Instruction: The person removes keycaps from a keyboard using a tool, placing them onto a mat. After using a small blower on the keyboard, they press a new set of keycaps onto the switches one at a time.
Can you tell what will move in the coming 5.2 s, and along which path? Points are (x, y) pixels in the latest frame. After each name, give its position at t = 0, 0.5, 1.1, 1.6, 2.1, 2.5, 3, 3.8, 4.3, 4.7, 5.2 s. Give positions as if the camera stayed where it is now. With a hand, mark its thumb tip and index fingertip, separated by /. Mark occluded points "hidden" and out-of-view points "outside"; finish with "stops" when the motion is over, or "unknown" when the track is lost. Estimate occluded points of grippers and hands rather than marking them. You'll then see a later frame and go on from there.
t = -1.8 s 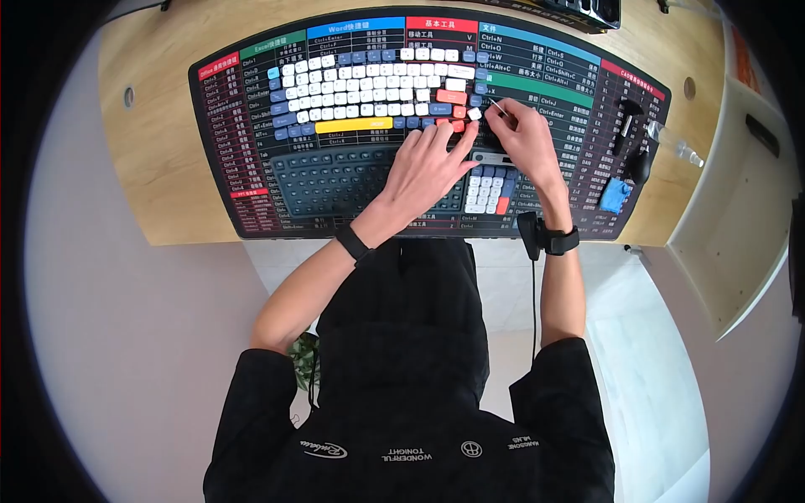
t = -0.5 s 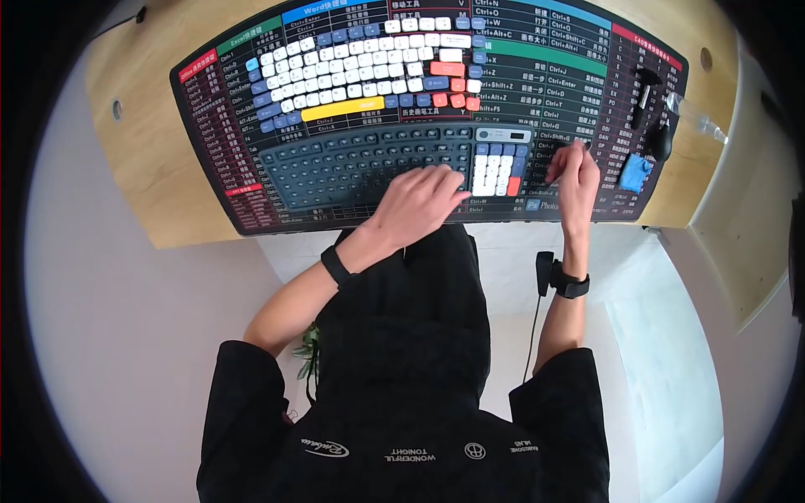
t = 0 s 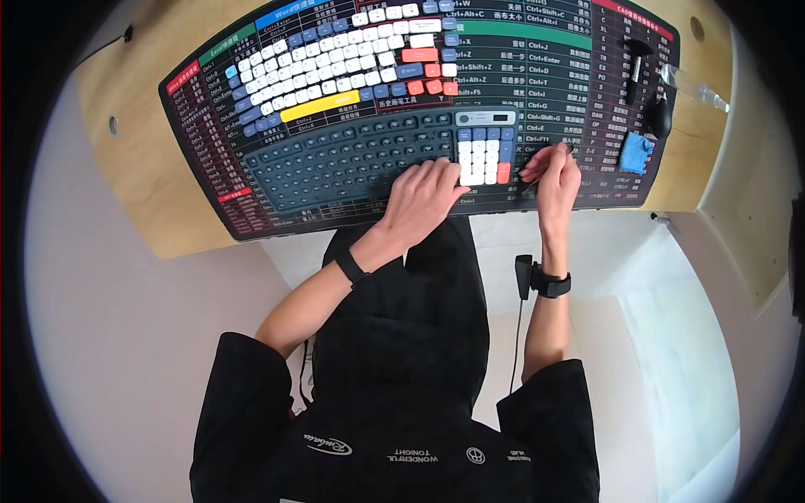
flat metal pry tool: (545, 151) (535, 175) (552, 191) (550, 190) (550, 190) (548, 190) (549, 188) (548, 186) (548, 177) (550, 188) (559, 185)
left hand: (463, 190)/(452, 175) (466, 184)/(450, 178) (444, 145)/(439, 145) (383, 169)/(386, 178) (408, 188)/(418, 211) (416, 175)/(438, 220) (436, 172)/(454, 219) (435, 171)/(461, 222) (460, 186)/(458, 212) (459, 157)/(446, 171) (455, 152)/(446, 169)
right hand: (561, 143)/(536, 159) (567, 151)/(537, 162) (577, 145)/(561, 170) (574, 143)/(561, 170) (574, 142)/(560, 169) (574, 142)/(559, 169) (573, 142)/(559, 170) (573, 142)/(558, 168) (575, 142)/(554, 165) (572, 140)/(560, 168) (574, 129)/(563, 160)

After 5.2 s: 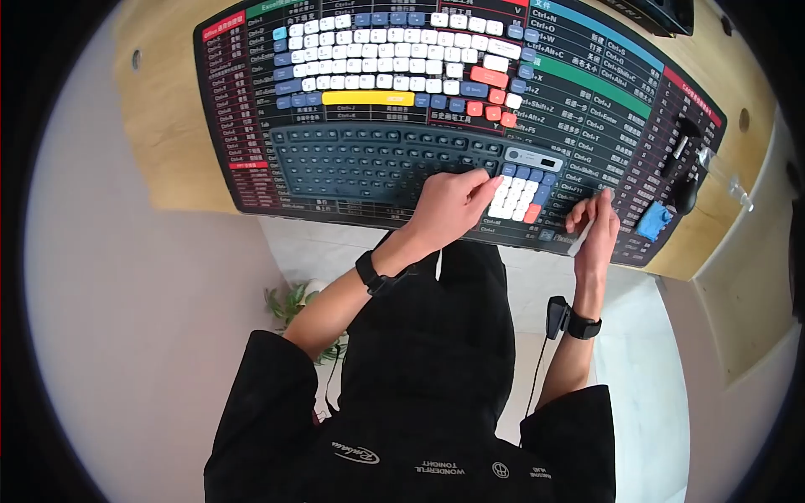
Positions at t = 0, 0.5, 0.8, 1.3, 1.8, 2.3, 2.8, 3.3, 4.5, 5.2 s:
flat metal pry tool: (581, 238) (569, 195) (557, 163) (548, 95) (579, 109) (532, 97) (541, 90) (535, 95) (595, 121) (590, 121)
white keycap: (513, 101) (513, 101) (513, 101) (520, 100) (555, 109) hidden hidden hidden (558, 110) (558, 110)
small orange keycap: (497, 96) (497, 96) (497, 96) (497, 96) (497, 96) (512, 98) (519, 101) (520, 104) (497, 95) (494, 94)
left hand: (495, 183)/(480, 197) (497, 184)/(480, 197) (497, 185)/(481, 198) (495, 184)/(480, 196) (496, 184)/(479, 194) (487, 175)/(472, 186) (478, 171)/(458, 186) (476, 171)/(460, 184) (494, 151)/(499, 99) (471, 167)/(494, 129)
right hand: (610, 189)/(592, 215) (613, 169)/(595, 195) (554, 130)/(561, 138) (512, 103)/(535, 110) (560, 106)/(572, 124) (508, 102)/(530, 119) (515, 103)/(534, 119) (512, 105)/(531, 120) (573, 117)/(578, 126) (569, 116)/(573, 129)

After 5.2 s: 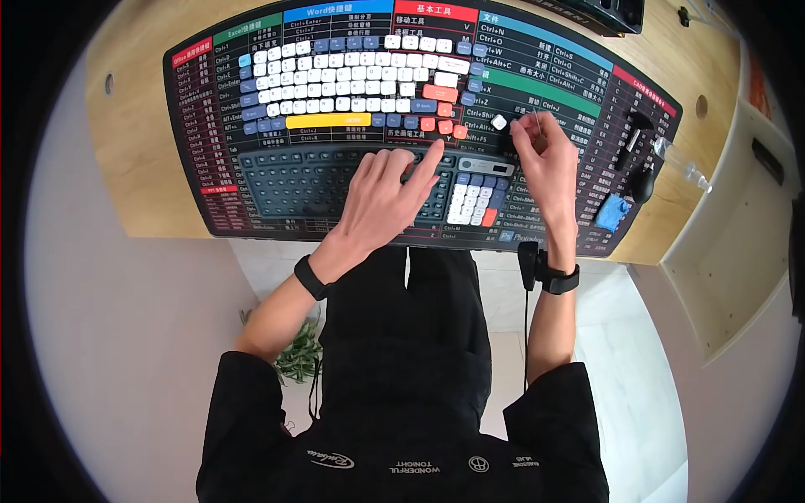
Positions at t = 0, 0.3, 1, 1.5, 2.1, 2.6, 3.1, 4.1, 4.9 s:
flat metal pry tool: (538, 126) (509, 120) (517, 119) (507, 107) (526, 104) (541, 113) (531, 111) (518, 108) (495, 108)
white keycap: (499, 122) (493, 122) (490, 120) (482, 117) (500, 117) (506, 119) (502, 115) (485, 118) (474, 115)
left hand: (426, 180)/(445, 143) (430, 188)/(446, 156) (431, 175)/(437, 156) stops
right hand: (517, 123)/(523, 134) (501, 121)/(508, 130) (501, 122)/(508, 134) (496, 116)/(504, 117) (505, 116)/(510, 121) (521, 119)/(524, 123) (515, 117)/(519, 119) (505, 115)/(510, 120) (482, 116)/(491, 119)

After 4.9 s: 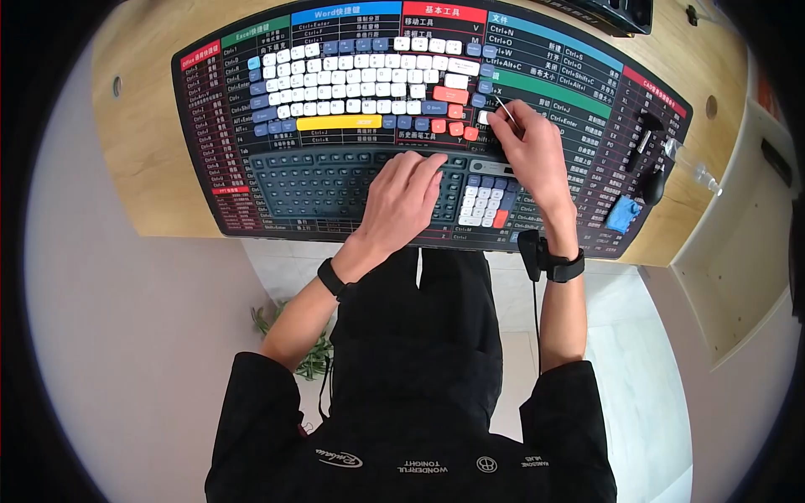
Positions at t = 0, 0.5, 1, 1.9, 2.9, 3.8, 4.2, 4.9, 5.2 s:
flat metal pry tool: (506, 109) (511, 111) (495, 107) (547, 226) (540, 133) (517, 107) (531, 94) (509, 78) (503, 80)
right hand: (493, 118)/(501, 121) (496, 120)/(503, 124) (483, 118)/(492, 120) (565, 217)/(546, 224) (535, 142)/(536, 122) (510, 111)/(517, 96) (541, 109)/(540, 100) (504, 99)/(512, 111) (499, 102)/(508, 110)

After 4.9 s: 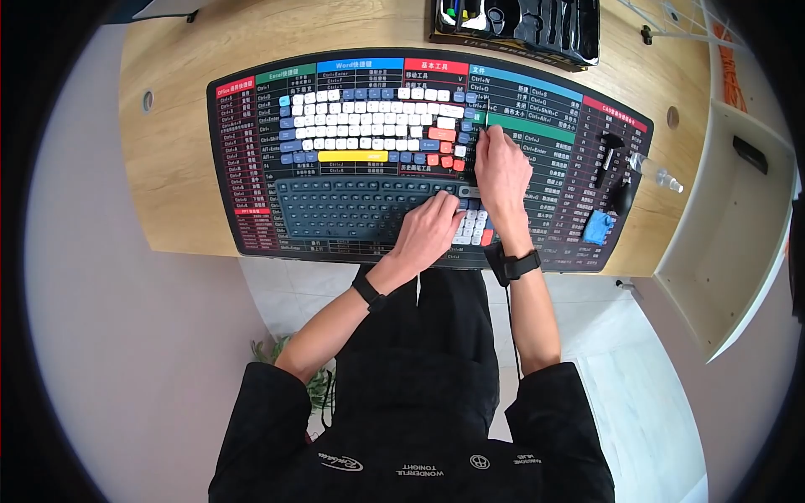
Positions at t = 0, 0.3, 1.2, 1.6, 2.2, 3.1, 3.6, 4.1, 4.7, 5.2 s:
flat metal pry tool: (487, 118) (482, 120) (477, 120) (476, 120) (479, 116) (474, 115) (473, 115) (472, 115) (483, 114) (530, 138)
right hand: (483, 136)/(490, 145) (479, 138)/(487, 144) (472, 137)/(481, 144) (470, 136)/(479, 143) (471, 134)/(481, 140) (467, 133)/(477, 140) (467, 134)/(477, 140) (468, 135)/(476, 139) (477, 136)/(486, 142) (519, 156)/(528, 164)

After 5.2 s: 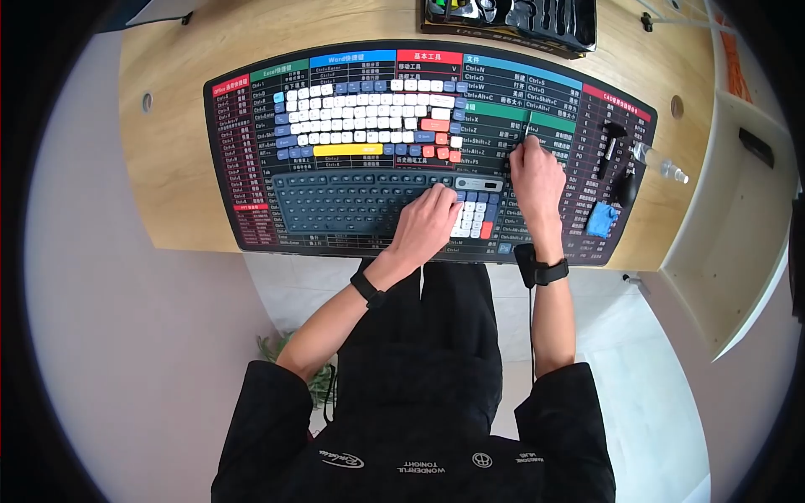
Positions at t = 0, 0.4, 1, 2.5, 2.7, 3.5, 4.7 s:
flat metal pry tool: (528, 127) (520, 119) (519, 119) (481, 201) (477, 187) (509, 174) (499, 106)
dark blue keycap: (460, 195) (460, 195) (460, 195) (460, 195) (460, 194) (458, 192) (486, 117)
left hand: (458, 206)/(451, 204) (462, 178)/(462, 134) (462, 172)/(459, 128) (458, 207)/(453, 192) (460, 204)/(454, 190) (458, 204)/(455, 194) (486, 146)/(482, 113)
right hand: (517, 146)/(527, 154) (512, 139)/(518, 146) (511, 138)/(518, 144) (497, 221)/(496, 212) (501, 197)/(497, 194) (520, 186)/(514, 193) (489, 109)/(500, 131)

